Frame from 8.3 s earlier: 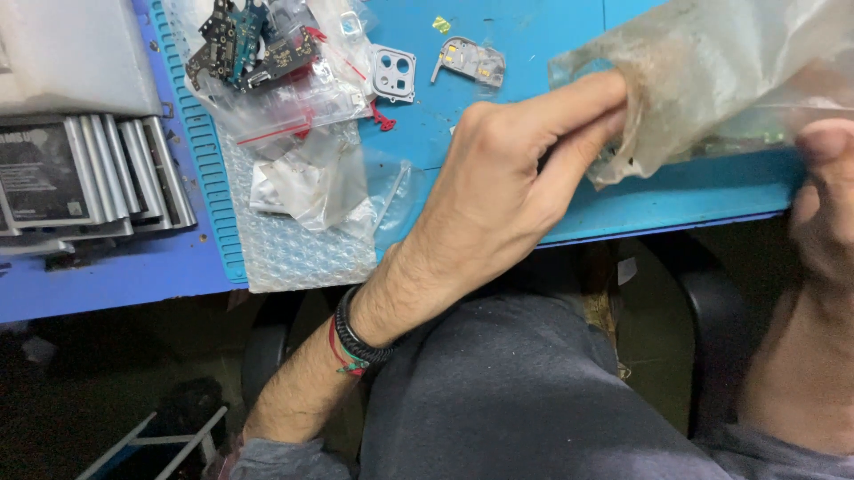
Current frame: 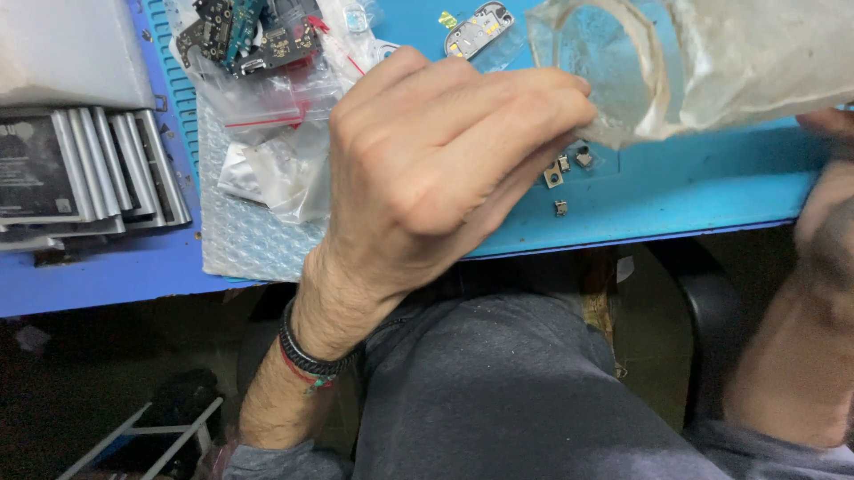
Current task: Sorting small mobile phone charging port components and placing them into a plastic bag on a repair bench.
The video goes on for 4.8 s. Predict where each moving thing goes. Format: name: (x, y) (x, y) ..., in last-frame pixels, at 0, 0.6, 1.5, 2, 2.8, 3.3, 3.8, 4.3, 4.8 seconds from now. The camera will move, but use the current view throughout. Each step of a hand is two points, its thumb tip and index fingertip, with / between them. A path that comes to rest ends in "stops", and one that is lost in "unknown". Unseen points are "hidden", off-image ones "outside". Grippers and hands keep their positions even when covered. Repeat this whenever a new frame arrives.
translucent plastic bag: (694, 64) (698, 62) (397, 48) (463, 76) (452, 27) (452, 27) (452, 27) (452, 27) (443, 111)
small metal charging port: hidden hidden hidden (589, 125) (559, 140) (564, 149) (564, 153) (591, 136) (702, 74)
left hand: (570, 105)/(578, 111) (511, 40)/(507, 24) (339, 83)/(354, 72) (390, 202)/(404, 157) (518, 127)/(532, 124) (485, 132)/(539, 124) (522, 144)/(541, 130) (494, 185)/(501, 126) (353, 146)/(388, 130)
right hand: outside/(819, 114) outside/(810, 120) (564, 116)/(564, 112) (599, 102)/(607, 106) (572, 145)/(571, 123) (574, 160)/(579, 143) (578, 165)/(578, 153) (600, 125)/(602, 117) (709, 71)/(709, 63)

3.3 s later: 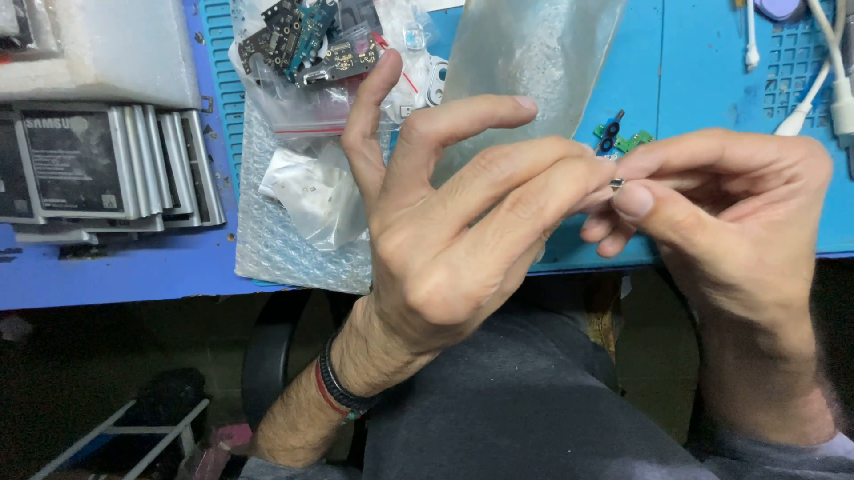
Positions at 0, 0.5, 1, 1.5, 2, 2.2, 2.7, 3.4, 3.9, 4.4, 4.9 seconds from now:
translucent plastic bag: (534, 69) (534, 69) (534, 69) (523, 148) (629, 178) (591, 125) (540, 157) (551, 197) (505, 135) (439, 30) (461, 52)
small metal charging port: (617, 184) (615, 187) (633, 170) (738, 117) hidden hidden hidden hidden hidden hidden hidden
left hand: (564, 171)/(607, 163) (586, 181)/(606, 168) (566, 221)/(574, 164) (435, 176)/(464, 162) (487, 136)/(490, 101) (408, 146)/(424, 14) (593, 263)/(586, 30) (636, 399)/outside (546, 259)/outside (476, 122)/outside (509, 146)/outside
right hand: (615, 191)/(620, 176) (620, 197)/(618, 185) (644, 160)/(645, 153) (747, 115)/(745, 107) (673, 198)/(692, 173) (697, 147)/(713, 129) (618, 211)/(626, 198) (638, 109)/(630, 103) (664, 32)/outside (685, 183)/(703, 140) (687, 135)/(680, 117)

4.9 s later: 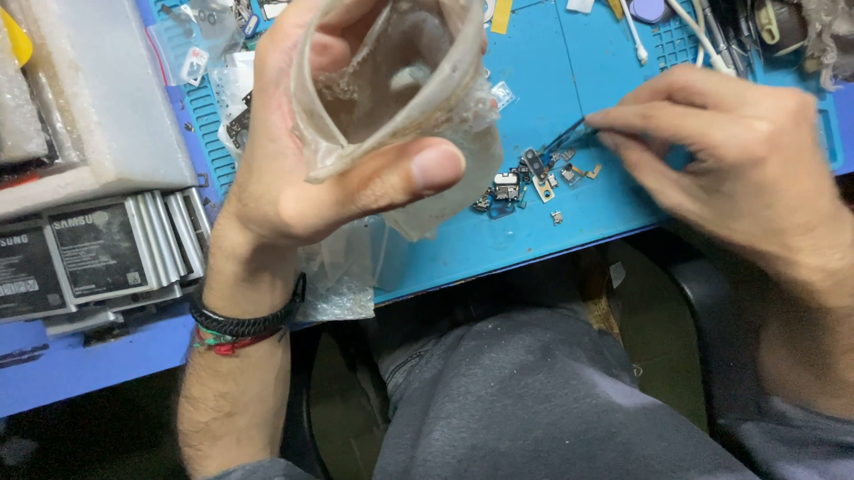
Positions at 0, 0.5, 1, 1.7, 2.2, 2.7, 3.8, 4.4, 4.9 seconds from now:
translucent plastic bag: (400, 100) (458, 124) (457, 125) (466, 117) (457, 117) (465, 145) (482, 181) (479, 202) (368, 149)
charging port in clear sleeve: (570, 175) (570, 175) (569, 167) (599, 129) (564, 93) (572, 109) (577, 211) hidden hidden
left hand: (446, 157)/(448, 7) (511, 204)/(505, 11) (528, 198)/(509, 51) (532, 192)/(513, 64) (514, 195)/outside (520, 226)/(545, 11) (530, 265)/(577, 35) (514, 311)/(584, 56) (456, 287)/(504, 103)
right hand: (603, 124)/(594, 111) (685, 62)/(652, 54) (573, 172)/(582, 148) (600, 128)/(606, 97) (574, 112)/(568, 72) (589, 111)/(574, 105) (690, 305)/(635, 219) (702, 296)/(643, 193) (590, 183)/(592, 160)

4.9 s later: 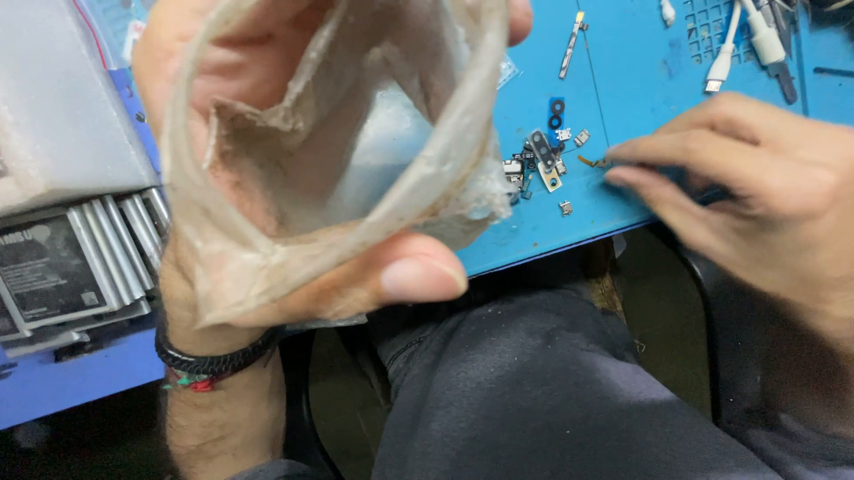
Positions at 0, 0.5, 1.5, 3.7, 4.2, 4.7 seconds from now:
translucent plastic bag: (340, 153) (424, 145) (459, 130) (492, 148) (496, 142) (494, 141)
metal camera lens bracket: (544, 160) (571, 135) (631, 80) hidden hidden hidden
left hand: (458, 327)/(512, 86) (503, 275)/(520, 47) (535, 243)/outside (555, 270)/outside (564, 260)/outside (561, 263)/outside
right hand: (606, 169)/(609, 142) (582, 151)/(569, 159) (635, 51)/(654, 103) (706, 45)/(676, 32) (578, 151)/(588, 135) (749, 55)/outside

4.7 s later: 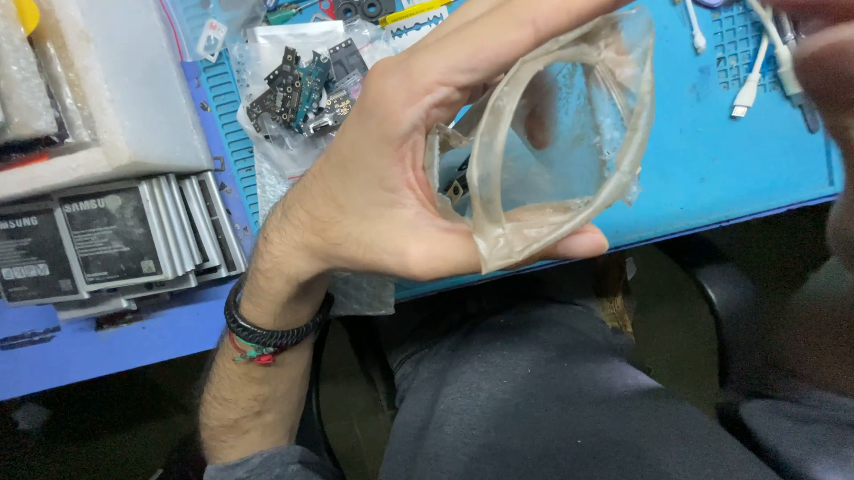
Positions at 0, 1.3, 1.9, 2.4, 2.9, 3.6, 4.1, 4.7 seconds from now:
translucent plastic bag: (550, 140) (548, 141) (545, 124) (547, 123) (547, 135) (546, 125) (535, 147) (537, 138)
left hand: (601, 253)/outside (588, 245)/(587, 2) (586, 239)/(581, 10) (599, 235)/(587, 65) (600, 241)/(590, 61) (595, 235)/(583, 10) (588, 255)/outside (583, 246)/(588, 4)
right hand: (777, 82)/(705, 25) (785, 64)/(780, 68) (577, 206)/(594, 180) (717, 161)/(692, 113) (649, 106)/(625, 155) (632, 156)/(646, 129) (793, 52)/(757, 60) (585, 182)/(583, 171)

